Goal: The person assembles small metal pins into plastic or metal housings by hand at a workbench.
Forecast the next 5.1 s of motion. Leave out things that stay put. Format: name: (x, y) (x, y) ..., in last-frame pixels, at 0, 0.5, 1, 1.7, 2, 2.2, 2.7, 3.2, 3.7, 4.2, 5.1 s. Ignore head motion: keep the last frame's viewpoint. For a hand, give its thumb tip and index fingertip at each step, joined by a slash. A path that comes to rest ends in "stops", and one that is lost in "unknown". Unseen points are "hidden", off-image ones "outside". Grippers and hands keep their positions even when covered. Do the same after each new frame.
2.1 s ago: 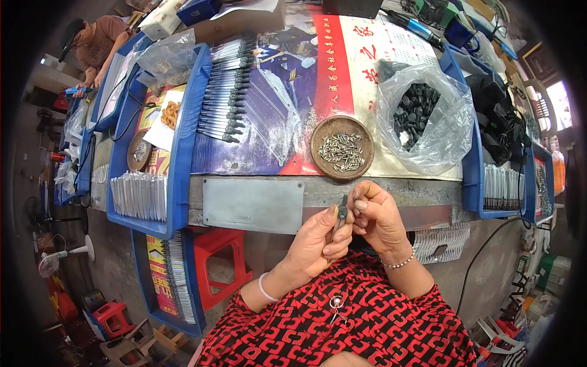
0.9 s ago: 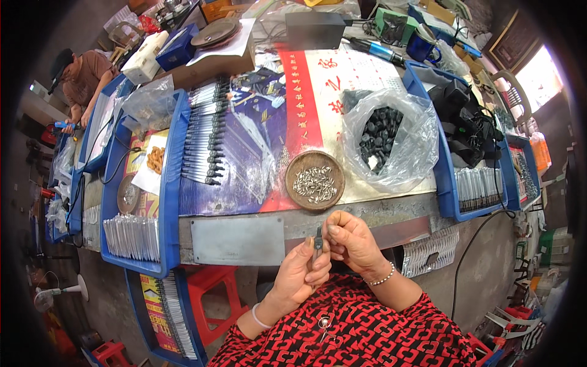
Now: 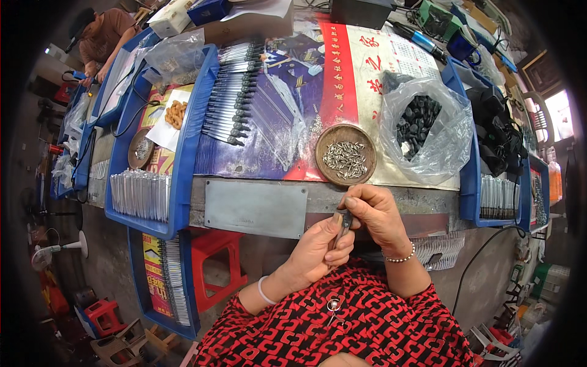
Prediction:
metal compass body with black plastic head: (345, 225) (335, 211) (325, 198) (337, 223) (343, 224) (344, 224) (341, 219) (339, 225) (335, 227) (338, 225) (348, 224)
left hand: (334, 215)/(355, 226) (307, 204)/(322, 215) (313, 188)/(338, 186) (326, 211)/(344, 226) (333, 211)/(350, 226) (331, 212)/(351, 226) (327, 206)/(347, 221) (329, 212)/(347, 227) (325, 215)/(344, 230) (332, 215)/(345, 228) (340, 213)/(354, 225)
right hand: (348, 200)/(342, 207) (319, 196)/(318, 203) (334, 181)/(331, 193) (340, 200)/(336, 207) (346, 201)/(342, 208) (347, 200)/(343, 206) (341, 194)/(339, 202) (359, 183)/(353, 178) (352, 159)/(352, 142) (354, 155)/(356, 150) (368, 161)/(372, 159)

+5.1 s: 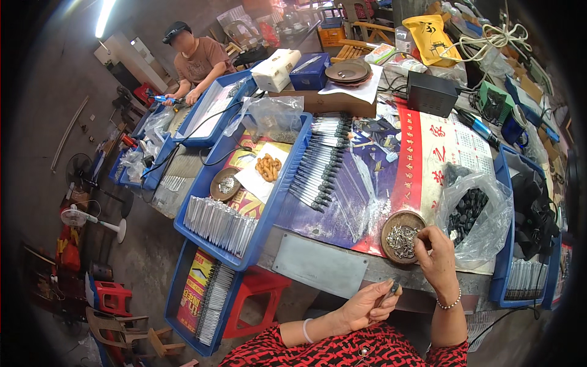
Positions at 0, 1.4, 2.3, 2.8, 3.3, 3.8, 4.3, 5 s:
metal compass body with black plastic head: (393, 290) (394, 279) (388, 288) (376, 288) (380, 287) (386, 283) stops
left hand: (388, 281)/(397, 292) (386, 274)/(392, 286) (384, 281)/(396, 291) (370, 281)/(383, 292) (374, 275)/(388, 289) (377, 272)/(392, 284) (379, 275)/(391, 283) (377, 277)/(393, 283)
right hand: (419, 241)/(423, 239) (399, 283)/(403, 282) (404, 263)/(405, 254) (406, 238)/(410, 234) (415, 244)/(418, 240) (397, 283)/(398, 281) (392, 284)/(396, 281) (387, 286)/(388, 276)

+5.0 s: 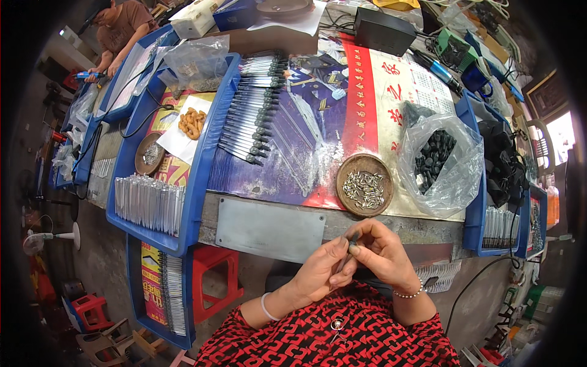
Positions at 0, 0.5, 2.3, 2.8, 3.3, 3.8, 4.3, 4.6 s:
metal compass body with black plastic head: (351, 245) (311, 270) hidden hidden hidden hidden hidden hidden
left hand: (341, 240)/(359, 243) (314, 247)/(335, 236) (249, 215)/(235, 197) (281, 234)/(276, 213) (332, 242)/(333, 230) (345, 240)/(352, 230) (334, 248)/(347, 233) (337, 255)/(345, 237)
right hand: (355, 250)/(353, 237) (332, 267)/(329, 257) (276, 96)/(278, 86) (297, 236)/(304, 222) (361, 229)/(350, 229) (370, 235)/(361, 232) (363, 239)/(355, 235) (361, 238)/(354, 238)

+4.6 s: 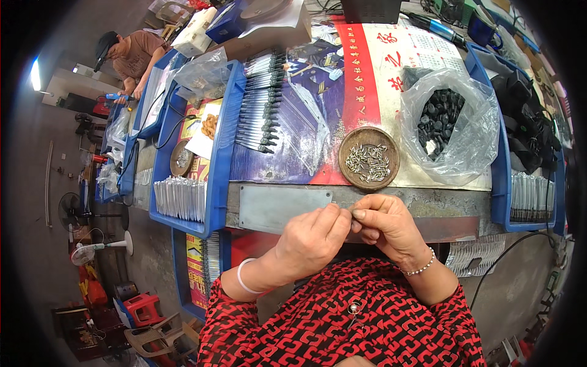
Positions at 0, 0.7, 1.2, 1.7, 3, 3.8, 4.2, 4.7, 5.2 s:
left hand: (339, 228)/(344, 210) (330, 217)/(332, 206) (334, 219)/(342, 207) (336, 222)/(343, 211) (339, 216)/(343, 204) (339, 216)/(344, 206) (336, 214)/(345, 207) (337, 214)/(343, 201) (329, 224)/(332, 218)
right hand: (361, 210)/(354, 211) (354, 223)/(340, 219) (356, 232)/(340, 217) (358, 233)/(340, 218) (359, 232)/(340, 211) (363, 229)/(340, 212) (365, 228)/(340, 210) (370, 223)/(341, 209) (351, 239)/(338, 225)

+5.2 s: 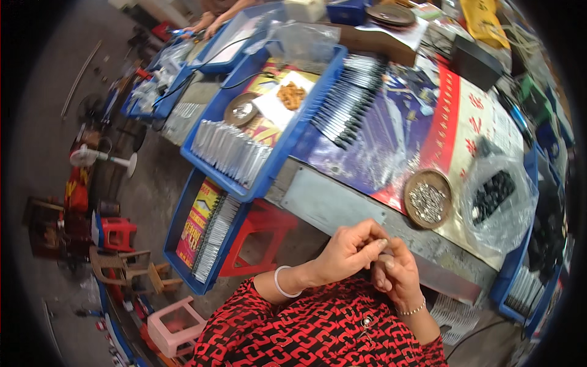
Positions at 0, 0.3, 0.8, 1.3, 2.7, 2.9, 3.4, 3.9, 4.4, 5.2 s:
slim silver metal leg: hidden hidden hidden hidden (319, 224) (341, 251) (338, 260) (351, 228) (341, 220) (410, 239)
left hand: (379, 242)/(382, 237) (305, 205)/(309, 199) (246, 159)/(251, 146) (258, 159)/(264, 147) (318, 217)/(318, 207) (341, 243)/(348, 230) (344, 237)/(354, 228) (354, 213)/(363, 218) (341, 205)/(347, 208) (412, 234)/(414, 236)
right hand: (391, 263)/(383, 245) (378, 260)/(385, 257) (353, 255)/(353, 260) (344, 264)/(344, 267) (348, 279)/(345, 280) (351, 285)/(348, 283) (386, 282)/(390, 279) (388, 233)/(382, 240) (384, 223)/(382, 223) (521, 276)/(525, 268)

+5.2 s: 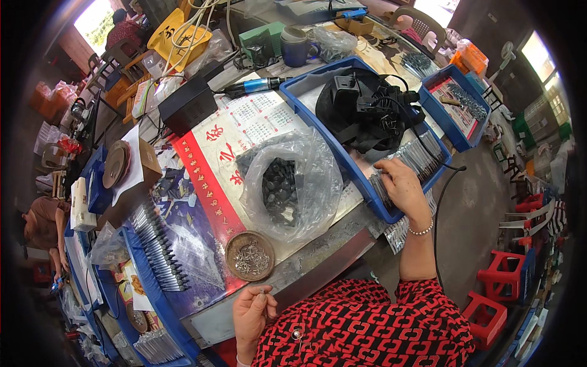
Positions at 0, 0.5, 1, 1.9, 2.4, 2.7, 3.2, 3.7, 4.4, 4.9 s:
slim silver metal leg: (265, 295) (265, 291) (250, 295) (224, 302) (233, 301) (234, 300) (238, 297) (238, 297) (242, 293) (247, 305)
silver metal leg with hinge end: hidden (373, 177) (387, 167) (223, 297) (230, 293) (230, 294) (235, 292) (238, 289) stops
left hand: (261, 294)/(266, 288) (262, 290)/(269, 284) (272, 286)/(279, 276) (226, 304)/(227, 299) (234, 303)/(234, 299) (235, 302)/(235, 300) (240, 299)/(241, 300) (241, 299)/(242, 299) (246, 295)/(247, 296) (226, 289)/(249, 289)
right hand: (386, 175)/(382, 165) (379, 175)/(377, 173) (396, 169)/(394, 157) (228, 302)/(222, 292) (227, 298)/(222, 286) (231, 301)/(230, 294) (236, 298)/(235, 291) (237, 295)/(240, 292) (240, 292)/(242, 288) (242, 294)/(245, 293)

